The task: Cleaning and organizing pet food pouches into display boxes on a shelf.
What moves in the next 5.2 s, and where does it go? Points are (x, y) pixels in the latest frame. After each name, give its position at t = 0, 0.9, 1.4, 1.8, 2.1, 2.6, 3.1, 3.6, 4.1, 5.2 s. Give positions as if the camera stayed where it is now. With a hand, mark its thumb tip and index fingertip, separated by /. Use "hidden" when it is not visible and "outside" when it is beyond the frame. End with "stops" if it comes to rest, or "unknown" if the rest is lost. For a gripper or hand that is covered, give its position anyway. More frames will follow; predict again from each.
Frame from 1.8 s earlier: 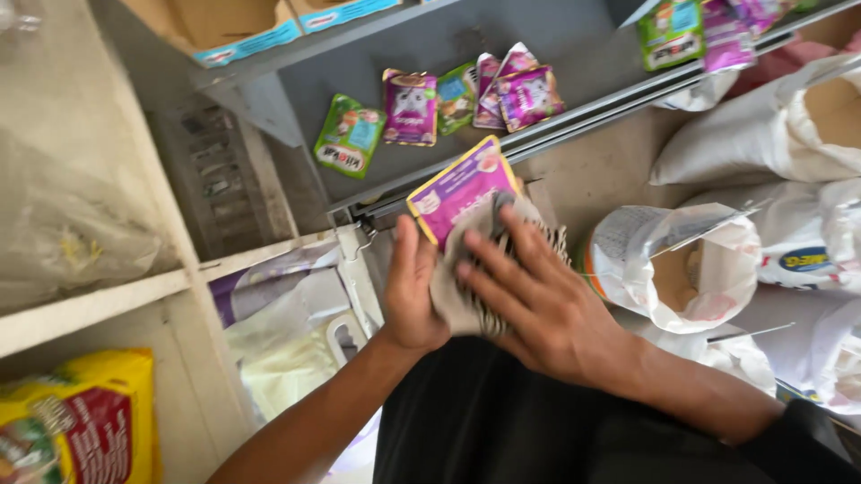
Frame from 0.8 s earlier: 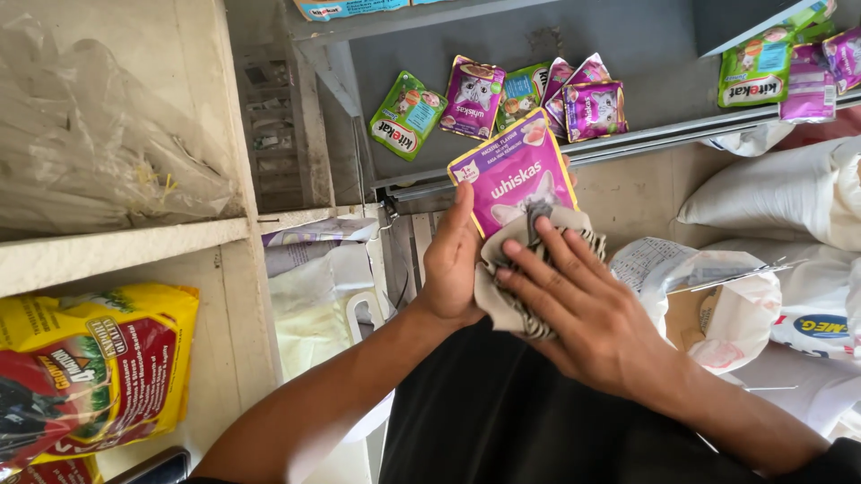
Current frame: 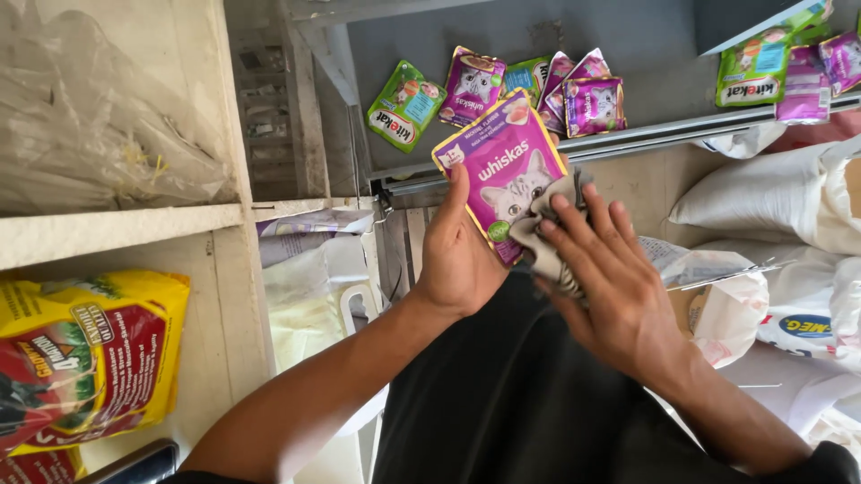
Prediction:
purple Whiskas pouch: (509, 175) (583, 194) (586, 192) (591, 195) (601, 202) (555, 194) (571, 169) (543, 197) (547, 176) (577, 179)
grey striped cloth: (554, 235) (566, 245) (596, 235) (576, 253) (584, 245) (571, 229) (594, 226) (680, 197) (563, 209) (560, 243)
left hand: (456, 169)/(522, 146) (495, 204)/(580, 212) (499, 199)/(595, 202) (499, 198)/(581, 204) (513, 199)/(600, 217) (491, 186)/(585, 171) (542, 198)/(552, 128) (452, 169)/(550, 164) (474, 178)/(573, 168) (488, 187)/(574, 192)
right hand: (541, 283)/(546, 221) (536, 306)/(536, 233) (558, 291)/(581, 214) (549, 320)/(553, 238) (550, 315)/(554, 233) (550, 260)/(568, 189) (553, 235)/(573, 228) (715, 207)/(705, 201) (548, 253)/(558, 180) (534, 296)/(534, 222)

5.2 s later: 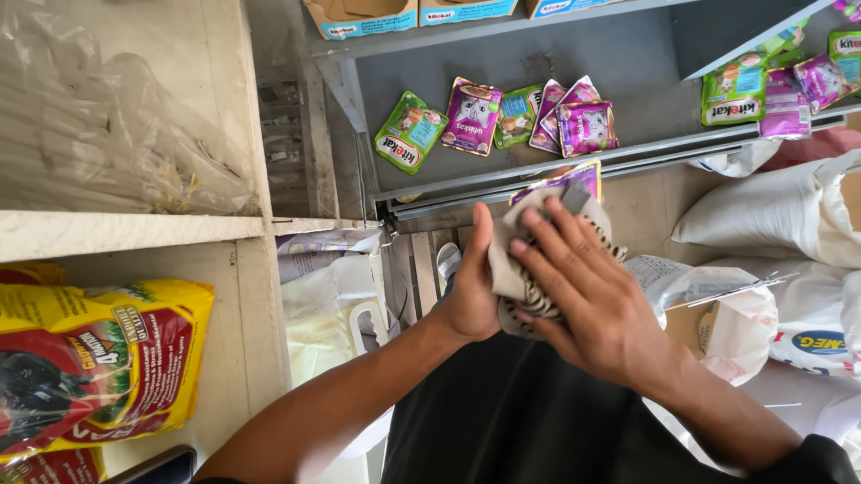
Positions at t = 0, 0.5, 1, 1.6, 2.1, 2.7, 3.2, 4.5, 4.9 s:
purple Whiskas pouch: (558, 202) (544, 215) (548, 213) (545, 209) (552, 205) (554, 209) (562, 210) (553, 206) (551, 202)
grey striped cloth: (545, 262) (567, 242) (575, 241) (572, 238) (566, 252) (573, 243) (567, 250) (565, 262) (547, 270)
left hand: (477, 211)/(557, 214) (483, 210)/(578, 195) (487, 209)/(576, 180) (494, 212)/(578, 200) (478, 206)/(563, 189) (484, 206)/(579, 194) (484, 213)/(569, 201) (482, 203)/(565, 189) (491, 209)/(555, 198)
right hand: (523, 313)/(518, 243) (554, 271)/(572, 205) (562, 265)/(578, 201) (555, 264)/(572, 196) (552, 283)/(560, 212) (558, 283)/(560, 216) (549, 290)/(551, 221) (551, 307)/(556, 239) (536, 323)/(532, 269)

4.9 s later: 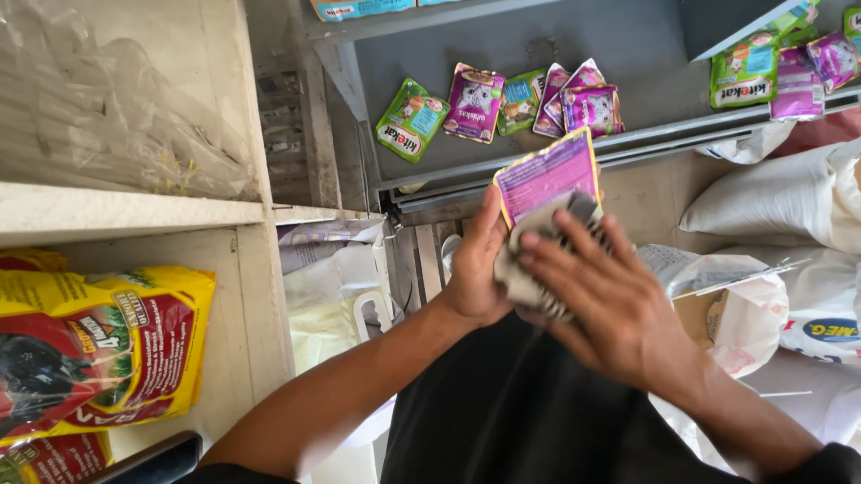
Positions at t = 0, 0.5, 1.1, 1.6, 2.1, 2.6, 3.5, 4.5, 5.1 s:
purple Whiskas pouch: (549, 188) (542, 181) (529, 182) (508, 185) (516, 184) (527, 190) (538, 175) outside outside
grey striped cloth: (545, 258) (545, 251) (539, 268) (561, 251) (543, 280) (609, 241) (531, 224) (856, 214) outside
left hand: (487, 196)/(553, 184) (490, 189)/(559, 176) (468, 182)/(536, 159) (443, 172)/(526, 138) (439, 174)/(531, 140) (438, 172)/(548, 150) (450, 180)/(543, 179) outside outside
right hand: (534, 312)/(528, 256) (531, 302)/(532, 240) (542, 326)/(528, 258) (553, 290)/(554, 229) (545, 333)/(523, 270) (580, 269)/(602, 224) (517, 273)/(517, 209) (824, 198)/(836, 196) outside

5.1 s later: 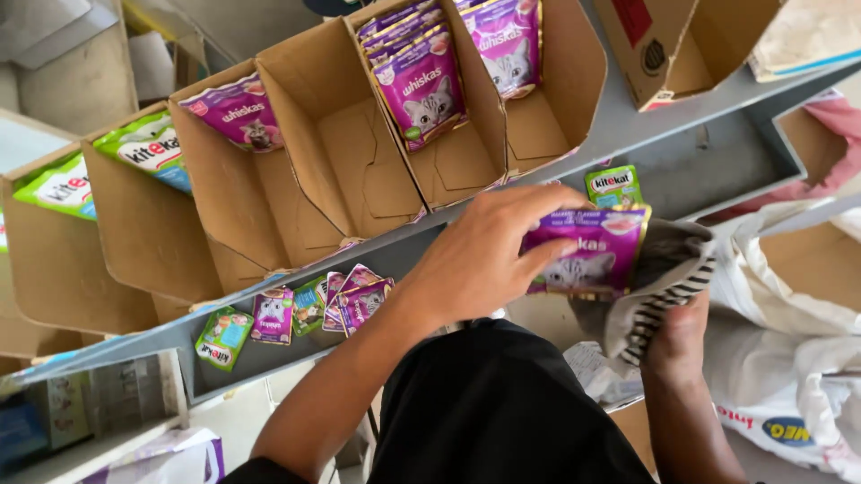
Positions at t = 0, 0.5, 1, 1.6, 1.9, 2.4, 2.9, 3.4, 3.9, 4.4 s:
purple Whiskas pouch: (588, 251) (543, 54) (494, 31) (456, 60) (458, 70) (466, 66) (461, 61) (458, 53) (462, 59) (462, 59)
grey striped cloth: (652, 289) (533, 239) (502, 214) (493, 228) (495, 232) (497, 239) (493, 239) (494, 237) (492, 228) (490, 219)
left hand: (568, 247)/(589, 207) (509, 59)/(520, 4) (459, 13)/(465, 6) (518, 74)/(517, 66) (518, 132)/(504, 140) (514, 125)/(497, 118) (520, 130)/(497, 96) (517, 122)/(498, 96) (515, 136)/(507, 159) (437, 133)/(423, 118)
right hand: (652, 295)/(638, 272) (512, 264)/(528, 187) (482, 233)/(489, 161) (477, 240)/(484, 211) (474, 247)/(488, 221) (473, 254)/(489, 219) (472, 253)/(484, 206) (472, 245)/(483, 205) (465, 244)/(475, 200) (468, 238)/(483, 168)

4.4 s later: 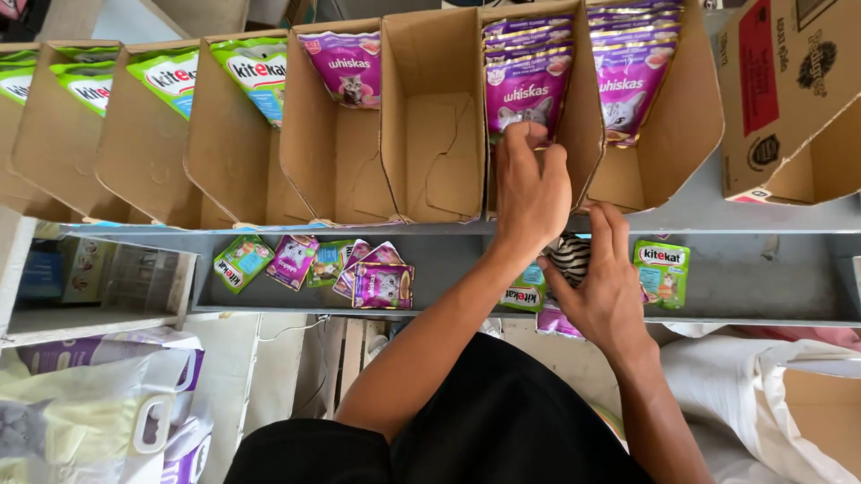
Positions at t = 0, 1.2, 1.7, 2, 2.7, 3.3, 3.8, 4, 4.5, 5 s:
grey striped cloth: (569, 255) (588, 251) (614, 283) (533, 425) (473, 367) (335, 366) (374, 365) (249, 398) (242, 355) (240, 354)
purple Whiskas pouch: (382, 285) (382, 285) (382, 285) (402, 274) (280, 269) (59, 312) outside outside outside outside
left hand: (557, 153)/(545, 132) (474, 293)/(472, 294) (433, 266)/(432, 237) (443, 266)/(433, 242) (407, 283)/(413, 276) (270, 271)/(320, 264) (218, 295)/(267, 297) (232, 307)/(274, 312) (231, 307)/(269, 317) (223, 315)/(277, 324)
right hand: (539, 265)/(584, 203) (573, 237)/(612, 196) (626, 260)/(637, 255) (564, 408)/(554, 395) (488, 350)/(498, 337) (342, 325)/(346, 330) (376, 385)/(404, 343) (230, 428)/(248, 378) (237, 390)/(229, 339) (227, 392)/(223, 338)

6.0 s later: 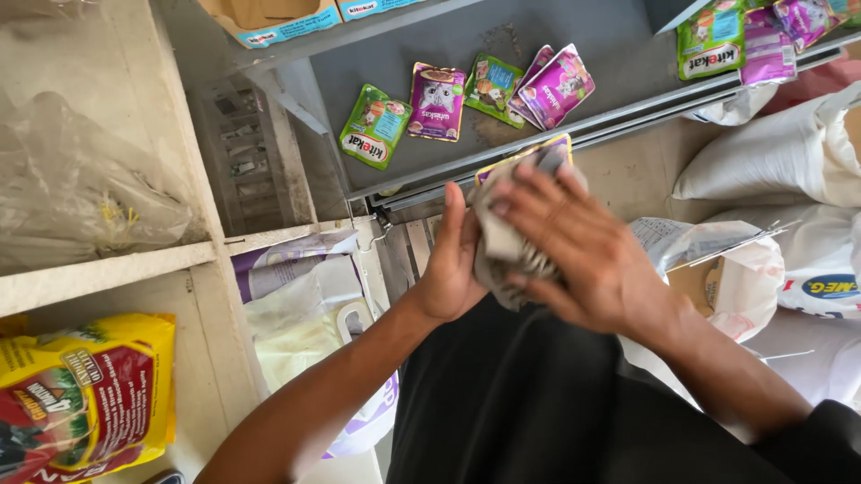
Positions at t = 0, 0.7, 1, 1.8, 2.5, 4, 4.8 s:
grey striped cloth: (518, 231) (545, 222) (521, 235) (526, 223) (514, 261) (530, 230) (534, 221)
purple Whiskas pouch: (525, 181) (512, 205) (520, 191) (518, 190) (517, 189) (512, 193) (505, 197)
left hand: (447, 193)/(530, 180) (458, 192)/(542, 173) (451, 196)/(534, 180) (466, 197)/(542, 178) (451, 189)/(515, 158) (459, 192)/(553, 191) (456, 186)/(549, 170)
right hand: (509, 281)/(499, 202) (528, 271)/(534, 192) (515, 285)/(514, 210) (513, 264)/(511, 187) (513, 296)/(504, 230) (526, 276)/(524, 203) (527, 260)/(520, 190)

